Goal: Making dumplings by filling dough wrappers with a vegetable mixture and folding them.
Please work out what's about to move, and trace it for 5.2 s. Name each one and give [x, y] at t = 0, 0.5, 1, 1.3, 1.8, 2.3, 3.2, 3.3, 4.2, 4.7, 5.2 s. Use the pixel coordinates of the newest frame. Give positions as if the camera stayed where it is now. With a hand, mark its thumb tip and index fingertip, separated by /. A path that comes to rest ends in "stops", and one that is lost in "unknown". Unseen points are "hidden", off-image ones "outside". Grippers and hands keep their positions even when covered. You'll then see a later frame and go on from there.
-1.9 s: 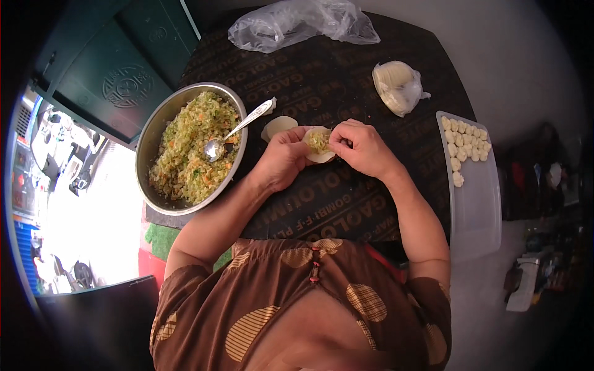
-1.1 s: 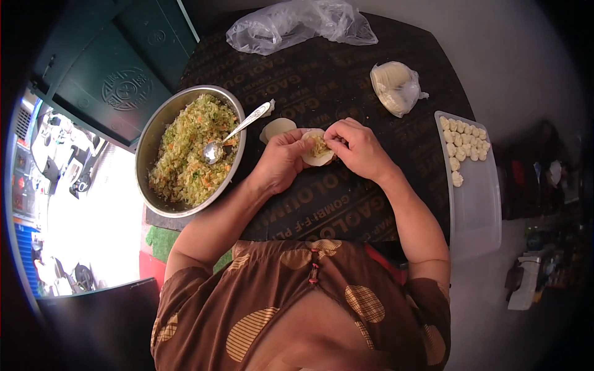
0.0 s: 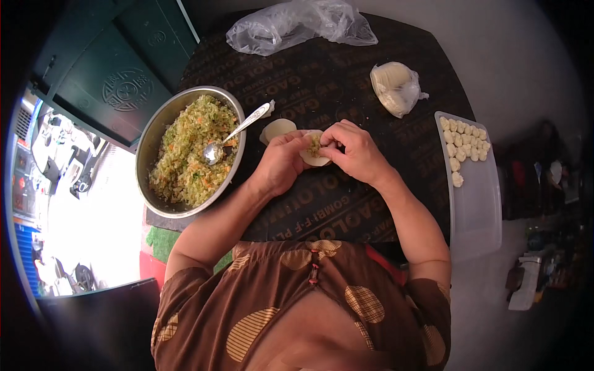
left hand: [306, 136]/[320, 135] [302, 128]/[317, 126] [309, 133]/[319, 131] [311, 137]/[317, 135] [314, 143]/[317, 143] [311, 136]/[314, 140] [314, 146]/[315, 146] [314, 145]/[315, 144] [315, 147]/[316, 147] [305, 134]/[313, 136] [312, 138]/[314, 142]
right hand: [321, 149]/[325, 142] [334, 135]/[331, 134] [326, 140]/[322, 138] [325, 142]/[327, 141] stops

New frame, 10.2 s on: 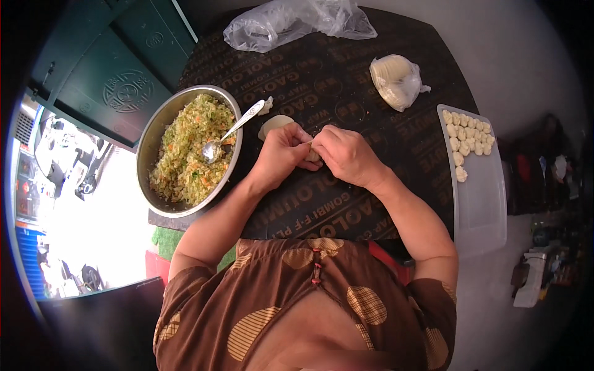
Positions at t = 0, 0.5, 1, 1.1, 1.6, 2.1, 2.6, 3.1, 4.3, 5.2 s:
vegetable-filled dumpling: [313, 153] [312, 147] [316, 141] [316, 140] [317, 139] [318, 145] [318, 144] [316, 148] [312, 146] [317, 142]
left hand: [310, 144]/[310, 143] [307, 138]/[308, 132] [312, 145]/[313, 131] [312, 142]/[314, 129] [312, 141]/[318, 128] [311, 145]/[318, 134] [310, 138]/[310, 134] [312, 141]/[310, 130] [308, 133]/[317, 130] [308, 136]/[324, 133]
right hand: [319, 146]/[322, 144] [323, 143]/[327, 138] [326, 137]/[330, 135] [326, 135]/[330, 134] [326, 133]/[331, 134] [324, 139]/[329, 134] [326, 138]/[331, 136] [322, 142]/[323, 137] [321, 144]/[325, 136] [323, 137]/[328, 135]

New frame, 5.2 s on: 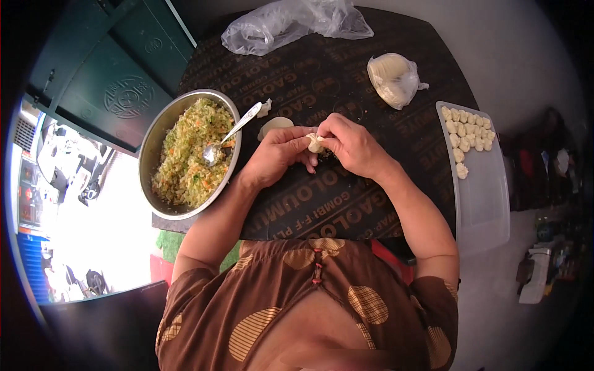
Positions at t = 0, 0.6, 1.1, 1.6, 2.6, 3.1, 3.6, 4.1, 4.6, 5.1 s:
vegetable-filled dumpling: [316, 143] [315, 140] [314, 149] [309, 140] [502, 146] [496, 152] [488, 140] [480, 134] [481, 134] [486, 142]
left hand: [307, 137]/[322, 133] [307, 136]/[316, 127] [302, 137]/[315, 137] [297, 129]/[308, 121] [301, 124]/[311, 122] [294, 124]/[302, 123] stops
right hand: [322, 137]/[326, 135] [324, 134]/[328, 134] [318, 146]/[319, 143] [311, 139]/[313, 121] [490, 135]/[491, 135] [488, 144]/[485, 144] [476, 135]/[479, 126] [467, 129]/[468, 125] [468, 129]/[471, 127] [473, 134]/[475, 138]

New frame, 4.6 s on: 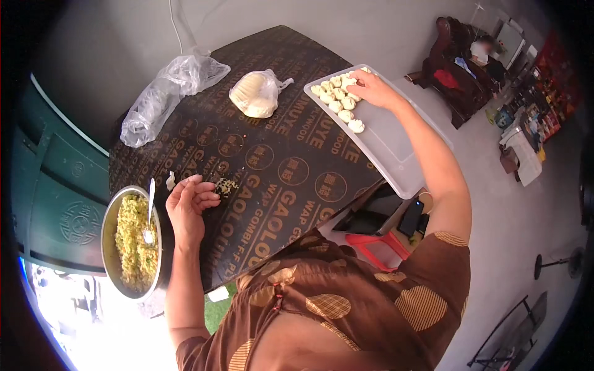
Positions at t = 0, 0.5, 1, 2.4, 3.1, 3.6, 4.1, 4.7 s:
vegetable-filled dumpling: [350, 83] [357, 85] [353, 92] [382, 84] stops
left hand: [189, 181]/[199, 178] [189, 182]/[198, 178] [189, 182]/[199, 178] [190, 182]/[200, 178] [192, 181]/[201, 176] [190, 182]/[192, 171] [206, 243]/[206, 233] [199, 250]/[205, 244]
right hand: [346, 88]/[351, 84] [353, 88]/[359, 90] [349, 96]/[354, 101] [382, 89]/[382, 80] [383, 80]/[382, 69] [260, 139]/[254, 132] [259, 201]/[255, 144] [209, 196]/[202, 150]

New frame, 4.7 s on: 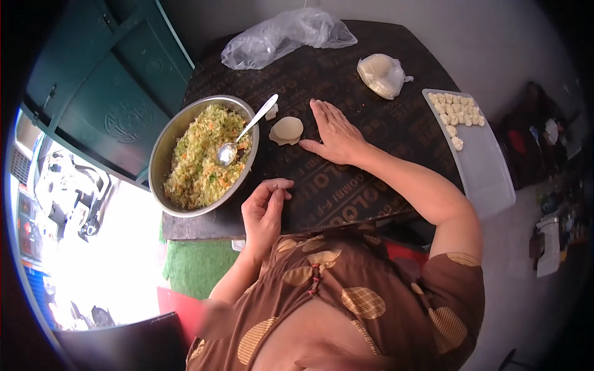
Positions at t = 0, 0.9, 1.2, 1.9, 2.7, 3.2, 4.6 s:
metal spoon: [246, 131] [246, 131] [246, 131] [246, 131] [246, 131] [246, 131] [204, 177]
left hand: [279, 190]/[288, 186] [277, 188]/[287, 184] [280, 186]/[289, 183] [280, 186]/[291, 182] [208, 203]/[209, 199] [196, 220]/[201, 208] [161, 167]/[173, 178]
right hand: [302, 144]/[315, 99] [362, 141]/[361, 120] [354, 164]/[373, 144] [343, 147]/[350, 147] [223, 160]/[237, 156] [222, 173]/[212, 160] [206, 177]/[200, 180]

